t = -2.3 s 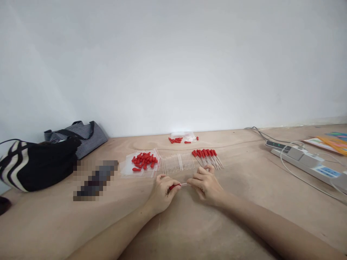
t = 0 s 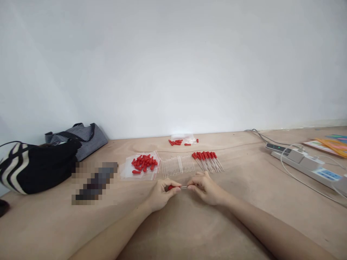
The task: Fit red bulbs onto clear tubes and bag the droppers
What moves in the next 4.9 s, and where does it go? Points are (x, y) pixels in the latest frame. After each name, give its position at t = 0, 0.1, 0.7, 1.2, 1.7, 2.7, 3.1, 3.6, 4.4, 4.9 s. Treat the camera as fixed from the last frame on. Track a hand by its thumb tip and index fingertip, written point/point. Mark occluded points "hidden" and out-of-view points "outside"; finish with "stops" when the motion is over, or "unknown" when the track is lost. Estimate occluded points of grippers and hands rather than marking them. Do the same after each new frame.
red rubber bulb: (173, 188) (173, 187) (213, 155) (214, 155) (214, 155) (214, 155) (214, 155) (214, 155) hidden hidden
clear dropper tube: (185, 188) (185, 187) (218, 163) hidden hidden hidden hidden hidden hidden hidden
red rubber bulb: hidden hidden hidden hidden (150, 168) (175, 186) (172, 182) (172, 181) (173, 185) (174, 187)
left hand: (180, 188)/(182, 187) (180, 188)/(182, 189) (151, 167)/(151, 165) (152, 167)/(151, 165) (154, 169)/(152, 170) (177, 186)/(180, 187) (174, 183)/(177, 183) (175, 181)/(176, 183) (177, 184)/(178, 187) (178, 187)/(179, 190)
right hand: (189, 186)/(188, 191) (189, 188)/(190, 192) (211, 159)/(213, 165) (203, 161)/(205, 164) (193, 163)/(195, 167) (194, 186)/(192, 179) (193, 180)/(192, 182) (189, 182)/(188, 186) (189, 185)/(186, 187) (188, 185)/(190, 195)

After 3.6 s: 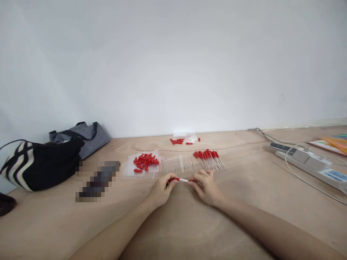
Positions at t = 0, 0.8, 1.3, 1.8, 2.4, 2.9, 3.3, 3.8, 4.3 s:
red rubber bulb: (174, 180) (174, 184) (176, 186) (177, 189) (175, 188) (179, 168) (197, 154) hidden hidden
clear dropper tube: (185, 181) (186, 184) (187, 186) (187, 189) (187, 187) (190, 173) (200, 162) hidden hidden
left hand: (177, 181)/(178, 182) (178, 183)/(180, 186) (180, 186)/(181, 190) (181, 189)/(182, 192) (183, 188)/(186, 189) (171, 175)/(170, 164) (154, 168)/(153, 163) (154, 164)/(156, 158) (154, 162)/(156, 161)
right hand: (191, 182)/(190, 186) (191, 184)/(188, 187) (189, 184)/(192, 194) (185, 185)/(190, 199) (186, 182)/(190, 197) (194, 176)/(194, 179) (200, 159)/(201, 159) (195, 160)/(197, 163) (192, 160)/(195, 163)

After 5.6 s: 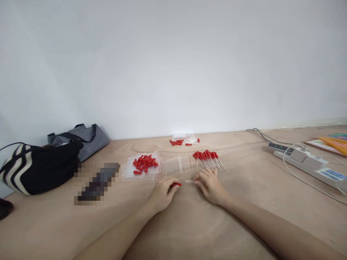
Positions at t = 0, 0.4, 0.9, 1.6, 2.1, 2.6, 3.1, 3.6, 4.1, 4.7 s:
red rubber bulb: (176, 185) (176, 183) (174, 186) (175, 188) (175, 186) (174, 184) (175, 177) (198, 155) (197, 155) hidden
clear dropper tube: (192, 181) (187, 183) (186, 185) (184, 187) (184, 184) (185, 183) (187, 180) (202, 161) hidden hidden
left hand: (177, 186)/(181, 187) (179, 184)/(181, 186) (180, 186)/(181, 189) (179, 187)/(181, 189) (179, 186)/(180, 188) (178, 184)/(175, 190) (176, 181)/(173, 172) (174, 184)/(174, 174) (172, 183)/(173, 177) (157, 167)/(157, 165)
right hand: (197, 181)/(196, 184) (193, 184)/(191, 188) (192, 186)/(188, 188) (188, 183)/(188, 193) (184, 181)/(186, 192) (188, 183)/(190, 187) (190, 181)/(190, 185) (202, 159)/(203, 159) (198, 161)/(201, 161) (192, 161)/(195, 164)

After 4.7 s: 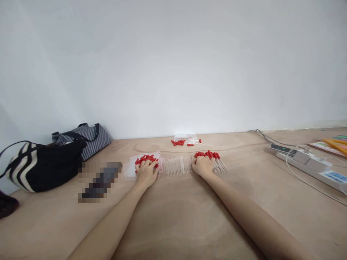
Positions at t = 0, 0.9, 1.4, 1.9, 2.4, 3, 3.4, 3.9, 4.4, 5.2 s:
red rubber bulb: hidden hidden hidden hidden (149, 167) (182, 189) (180, 183) (179, 184) (181, 187) (176, 184)
left hand: (158, 167)/(158, 164) (152, 165)/(152, 167) (151, 165)/(152, 163) (153, 164)/(152, 164) (150, 163)/(150, 164) (182, 188)/(186, 189) (181, 183)/(183, 184) (182, 185)/(182, 186) (183, 188)/(184, 189) (183, 184)/(183, 187)
right hand: (194, 162)/(196, 164) (201, 185)/(202, 187) (197, 188)/(194, 186) (197, 186)/(198, 189) (201, 181)/(201, 182) (196, 184)/(195, 185) (196, 180)/(196, 184) (193, 185)/(190, 187) (193, 186)/(193, 190) (193, 185)/(190, 186)

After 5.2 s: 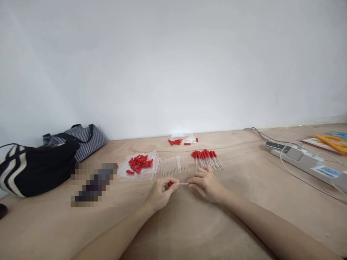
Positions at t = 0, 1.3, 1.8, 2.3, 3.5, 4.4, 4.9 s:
red rubber bulb: (172, 184) (190, 155) stops
clear dropper tube: (184, 184) hidden hidden (195, 165) stops
red rubber bulb: hidden (147, 164) (172, 188) (174, 181) (175, 189) (176, 188) (172, 184)
clear dropper tube: hidden hidden (185, 161) (191, 174) (186, 187) (185, 187) (184, 184)
left hand: (179, 183)/(180, 186) (149, 164)/(149, 164) (169, 191)/(173, 187) (174, 183)/(176, 184) (180, 188)/(181, 190) (182, 188)/(183, 188) (179, 187)/(181, 185)
right hand: (190, 184)/(187, 186) (190, 160)/(191, 162) (187, 159)/(189, 162) (197, 178)/(194, 179) (190, 185)/(191, 191) (186, 184)/(188, 194) (188, 187)/(186, 190)

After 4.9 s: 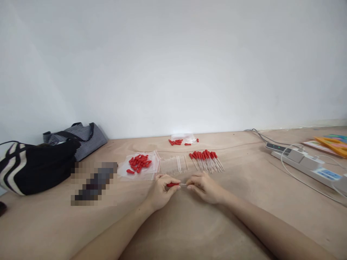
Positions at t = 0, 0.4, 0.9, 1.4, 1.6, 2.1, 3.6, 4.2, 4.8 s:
red rubber bulb: (173, 185) (195, 156) hidden hidden hidden hidden hidden hidden hidden
clear dropper tube: (185, 185) (200, 165) hidden hidden hidden hidden hidden hidden hidden
red rubber bulb: hidden hidden hidden (144, 168) (168, 176) (176, 191) (176, 189) (178, 194) (177, 189)
clear dropper tube: hidden hidden hidden hidden (185, 164) (193, 172) (186, 188) stops
left hand: (180, 187)/(181, 186) (157, 170)/(156, 163) (148, 167)/(147, 165) (148, 166)/(148, 168) (164, 176)/(163, 178) (179, 195)/(182, 189) (180, 190)/(180, 188) (183, 195)/(183, 195) (183, 192)/(184, 191)
right hand: (189, 188)/(187, 190) (198, 167)/(195, 163) (196, 163)/(198, 162) (187, 162)/(189, 164) (187, 162)/(189, 164) (200, 176)/(197, 178) (189, 186)/(192, 196) (188, 188)/(192, 199) (191, 191)/(191, 195)

